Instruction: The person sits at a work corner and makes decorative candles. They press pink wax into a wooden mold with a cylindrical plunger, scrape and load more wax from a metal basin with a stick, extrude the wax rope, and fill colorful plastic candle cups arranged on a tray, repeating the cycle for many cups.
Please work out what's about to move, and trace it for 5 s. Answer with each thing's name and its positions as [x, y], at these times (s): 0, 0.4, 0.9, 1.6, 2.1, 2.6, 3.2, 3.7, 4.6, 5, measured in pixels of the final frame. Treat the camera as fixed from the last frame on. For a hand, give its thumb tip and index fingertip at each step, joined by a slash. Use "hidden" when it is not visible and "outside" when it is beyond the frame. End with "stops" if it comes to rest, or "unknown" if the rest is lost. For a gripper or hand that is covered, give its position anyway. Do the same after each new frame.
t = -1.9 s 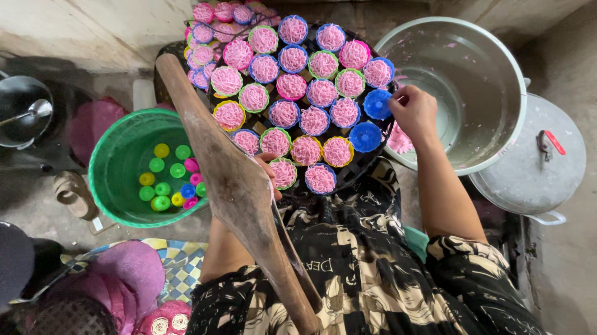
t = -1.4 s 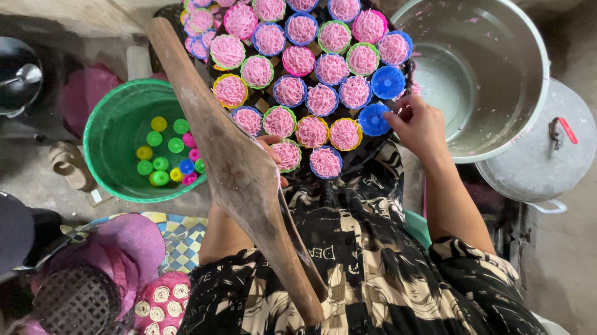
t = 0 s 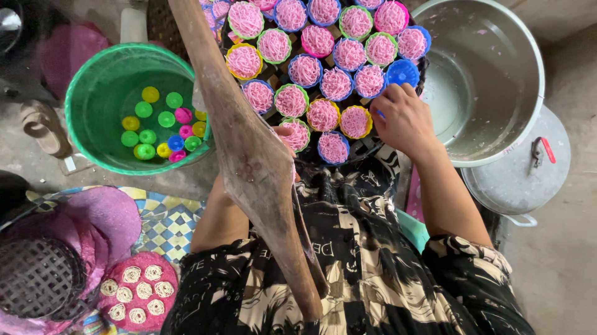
wooden press mold with plunger: [254, 163] [258, 168] [258, 163] [309, 137] hidden hidden hidden hidden [524, 162] [499, 153]
green plastic cup: [193, 143] [193, 143] [193, 143] [193, 143] [193, 143] [193, 143] [188, 139] [148, 96] [356, 141] [361, 143]
left hand: [245, 141]/[288, 130] [248, 148]/[287, 138] [245, 145]/[280, 137] [309, 153]/[302, 126] [161, 88]/[140, 71] [191, 149]/[189, 148] [190, 134]/[187, 131] [149, 100]/[142, 90] [360, 166]/[346, 144] [359, 161]/[355, 133]
right hand: [375, 113]/[375, 109] [375, 124]/[369, 120] [366, 139]/[374, 127] [375, 185]/[360, 147] [396, 143]/[395, 113] [167, 148]/[173, 137] [122, 130]/[133, 112] [364, 123]/[360, 104] [488, 218]/[479, 194] [473, 214]/[462, 195]

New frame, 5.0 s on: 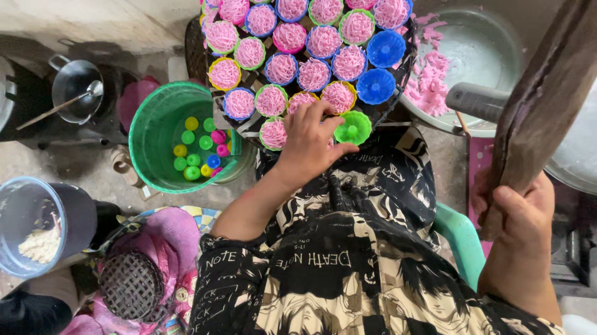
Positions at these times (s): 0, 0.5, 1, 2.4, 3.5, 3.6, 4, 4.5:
wooden press mold with plunger: [534, 107] outside [467, 108] [379, 73] [404, 95] [406, 92] [410, 99] [408, 102]
wooden stick: [462, 123] [462, 123] hidden [576, 83] [517, 109] [505, 111] [468, 105] [503, 86]
lump of pink wax: [427, 86] [427, 86] [427, 86] [427, 86] [427, 86] [449, 93] [445, 88] [455, 82]
left hand: [355, 147]/[343, 119] outside [400, 109]/[409, 103] [397, 57]/[403, 42] [400, 55]/[414, 62] [404, 56]/[415, 61] [415, 78]/[419, 64] [413, 99]/[419, 76]
right hand: [507, 191]/[496, 170] outside [503, 91]/[526, 69] [536, 98]/[522, 100] [471, 121]/[468, 121] [468, 121]/[466, 121] [443, 113]/[446, 116] [475, 104]/[471, 102]

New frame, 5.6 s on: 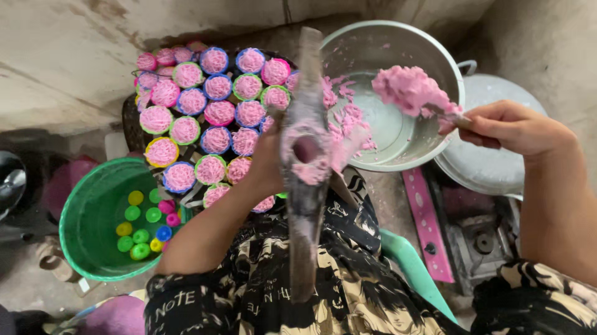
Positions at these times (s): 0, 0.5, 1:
wooden press mold with plunger: [306, 154] [347, 155] [341, 120]
wooden stick: [452, 116] [456, 121] [424, 117]
lump of pink wax: [409, 89] [326, 176] [267, 169]
left hand: [314, 161]/[313, 135] [342, 155]/[340, 132] [329, 120]/[328, 107]
right hand: [466, 127]/[445, 136] [402, 147]/[405, 122] [449, 121]/[466, 111]

